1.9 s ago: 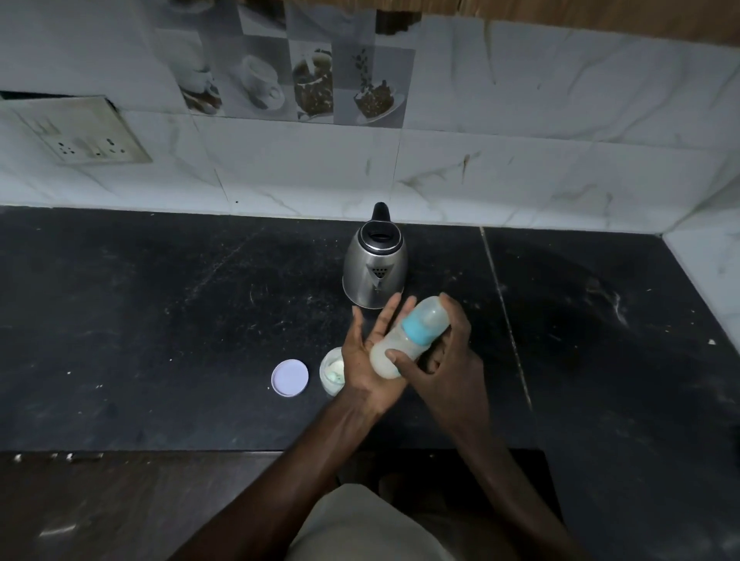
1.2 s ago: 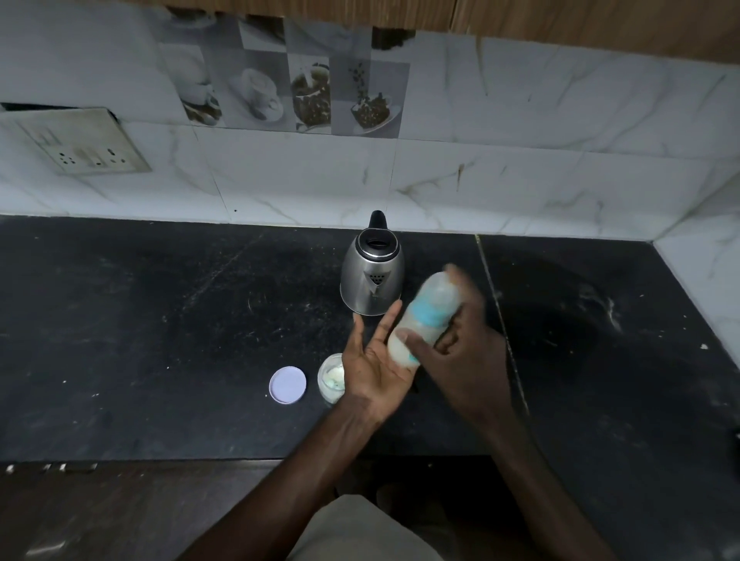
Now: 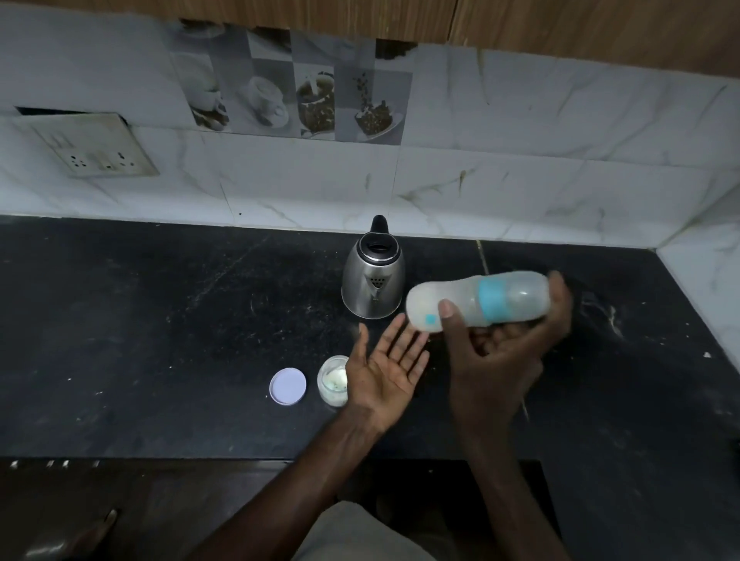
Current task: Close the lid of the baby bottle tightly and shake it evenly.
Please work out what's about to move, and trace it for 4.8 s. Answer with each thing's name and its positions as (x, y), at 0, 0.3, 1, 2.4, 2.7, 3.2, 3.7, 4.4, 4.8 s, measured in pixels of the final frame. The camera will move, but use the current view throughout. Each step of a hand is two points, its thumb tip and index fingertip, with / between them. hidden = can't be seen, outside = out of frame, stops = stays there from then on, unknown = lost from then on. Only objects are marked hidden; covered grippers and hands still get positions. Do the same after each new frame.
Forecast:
baby bottle with blue collar: (476, 302) (410, 348) (448, 332) (413, 352) (417, 348) (525, 312) (406, 350) (433, 321) (439, 328)
left hand: (372, 325)/(406, 326) (371, 323)/(406, 319) (374, 327)/(407, 328) (383, 322)/(417, 326) (381, 324)/(422, 327) (371, 326)/(404, 326) (370, 328)/(401, 328) (366, 317)/(398, 316) (366, 318)/(400, 315)
right hand: (434, 318)/(531, 285) (385, 366)/(438, 305) (423, 346)/(486, 294) (393, 375)/(434, 307) (396, 364)/(453, 287) (472, 318)/(564, 298) (397, 364)/(424, 311) (417, 330)/(474, 281) (417, 333)/(483, 291)

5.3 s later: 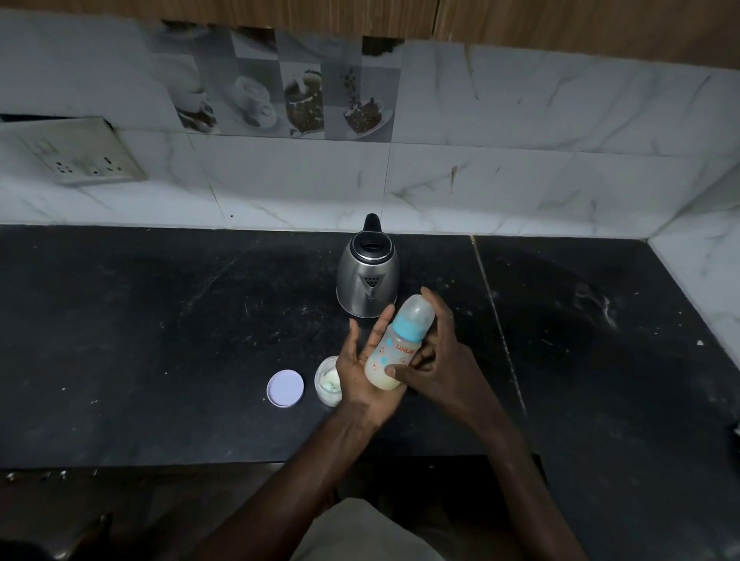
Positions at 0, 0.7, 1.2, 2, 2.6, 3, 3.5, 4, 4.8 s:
baby bottle with blue collar: (400, 342) (454, 323) (417, 342) (444, 325) (452, 308) (411, 341) (416, 345) (410, 346) (392, 344)
right hand: (389, 375)/(420, 291) (420, 341)/(510, 300) (400, 356)/(459, 298) (423, 335)/(489, 290) (421, 318)/(495, 274) (395, 350)/(450, 292) (400, 358)/(449, 293) (399, 352)/(452, 297) (383, 369)/(409, 295)

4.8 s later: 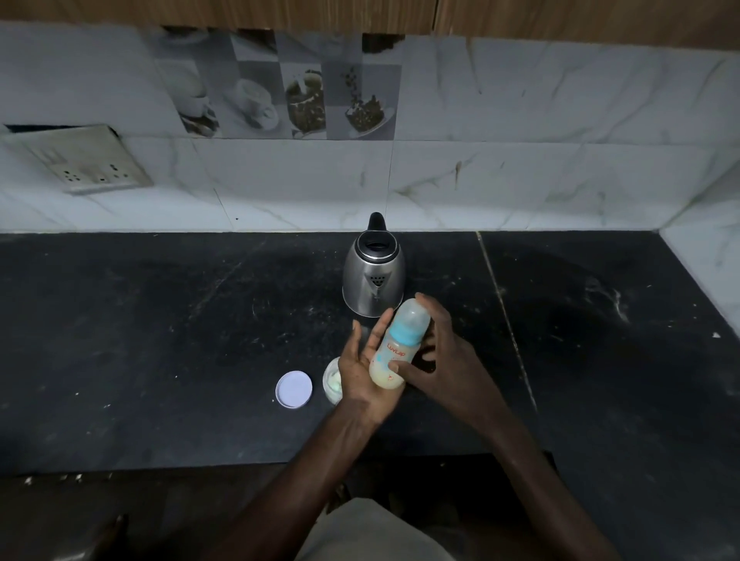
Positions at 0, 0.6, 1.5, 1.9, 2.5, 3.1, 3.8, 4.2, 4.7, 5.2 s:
baby bottle with blue collar: (400, 344) (415, 329) (427, 343) (434, 327) (446, 301) (414, 322) (399, 334) (410, 324) (407, 336) (411, 336)
right hand: (391, 369)/(416, 294) (403, 344)/(443, 277) (404, 359)/(454, 302) unknown

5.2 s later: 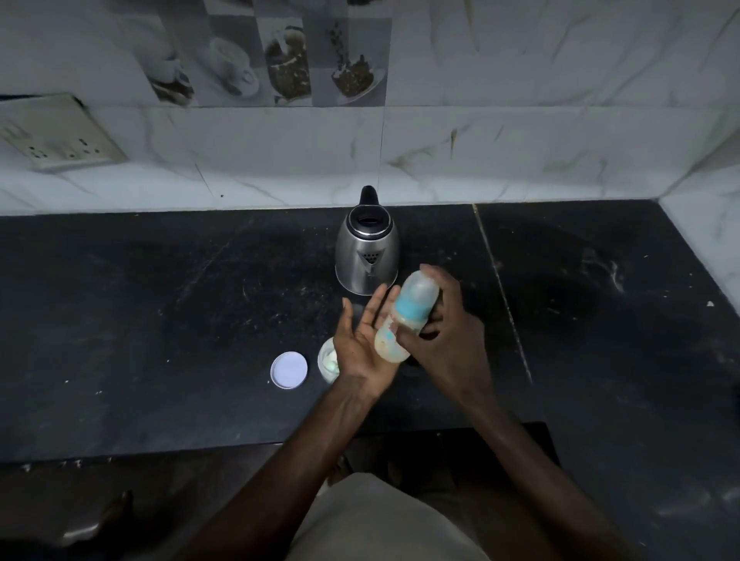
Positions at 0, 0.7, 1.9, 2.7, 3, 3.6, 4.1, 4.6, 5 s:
baby bottle with blue collar: (407, 316) (401, 318) (393, 325) (455, 289) (408, 312) (427, 294) (415, 311) (409, 313) (401, 312)
left hand: (357, 297)/(391, 296) (359, 294)/(394, 293) (350, 298)/(382, 296) (354, 298)/(387, 295) (362, 299)/(396, 298) (359, 303)/(394, 300) (348, 301)/(381, 299) stops
right hand: (400, 320)/(441, 263) (388, 332)/(424, 273) (380, 347)/(412, 275) (425, 303)/(481, 255) (392, 319)/(434, 259) (412, 305)/(467, 247) (404, 315)/(451, 270) (402, 313)/(446, 270) (395, 307)/(436, 265)

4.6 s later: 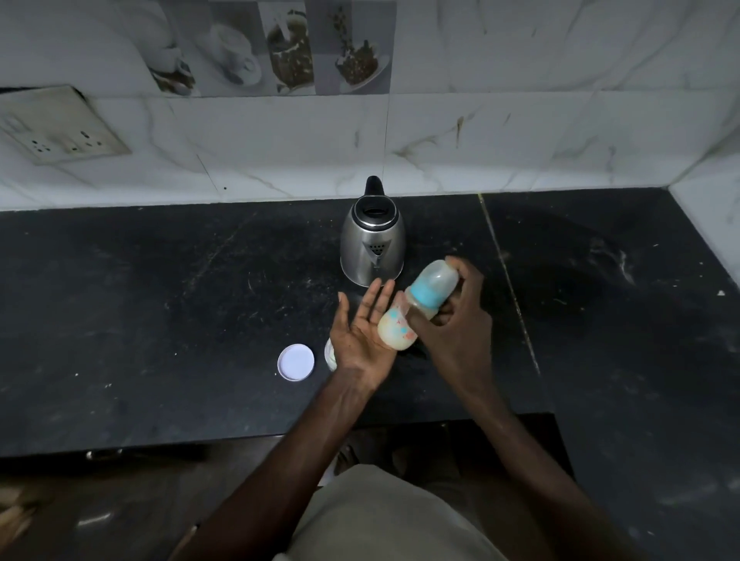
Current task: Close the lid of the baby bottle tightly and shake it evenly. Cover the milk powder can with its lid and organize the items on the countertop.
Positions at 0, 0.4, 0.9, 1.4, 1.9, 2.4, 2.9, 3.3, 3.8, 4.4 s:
baby bottle with blue collar: (419, 304) (409, 301) (407, 295) (443, 279) (413, 339) (406, 352) stops
round pale lilac lid: (295, 362) (295, 362) (295, 362) (295, 362) (295, 362) (295, 362) (304, 354) (292, 327) (345, 321) (336, 348)
left hand: (353, 292)/(388, 290) (349, 290)/(385, 286) (349, 290)/(384, 287) (336, 289)/(370, 284) (315, 284)/(347, 279) (307, 323)/(311, 305) (316, 372)/(300, 335) (311, 345)/(284, 319) (361, 340)/(334, 314) (363, 374)/(319, 319)
right hand: (411, 304)/(455, 261) (404, 298)/(445, 256) (408, 291)/(448, 250) (441, 279)/(488, 251) (403, 351)/(431, 308) (393, 363)/(422, 320) (429, 346)/(459, 300) (420, 315)/(435, 277) (341, 334)/(344, 294) (352, 369)/(335, 328)

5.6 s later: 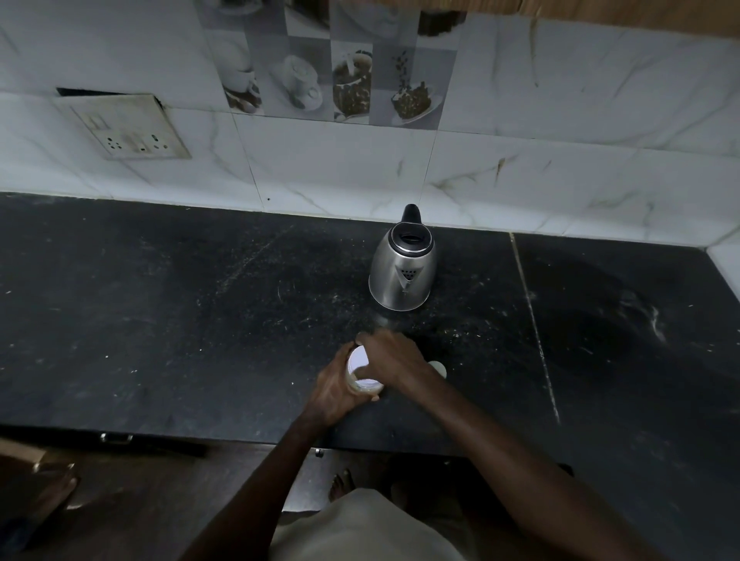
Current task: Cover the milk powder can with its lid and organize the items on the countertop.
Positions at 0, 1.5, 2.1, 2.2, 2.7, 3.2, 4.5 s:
baby bottle with blue collar: (437, 371) (437, 371) (437, 371) (437, 371) (437, 371) (437, 371) (422, 339)
round pale lilac lid: (363, 365) (360, 365) (365, 370) (364, 370) (364, 367) (373, 366) (384, 314)
glass jar of milk powder: (363, 381) (361, 383) (365, 383) (365, 384) (365, 383) (369, 381) (384, 328)
left hand: (383, 396)/(359, 349) (381, 394)/(355, 348) (380, 396)/(361, 352) (381, 396)/(361, 351) (382, 393)/(362, 348) (383, 393)/(358, 347) (382, 351)/(367, 311)
right hand: (353, 370)/(362, 340) (352, 378)/(369, 345) (371, 382)/(356, 344) (367, 376)/(359, 351) (368, 367)/(369, 351) (366, 369)/(385, 341) (412, 356)/(426, 334)

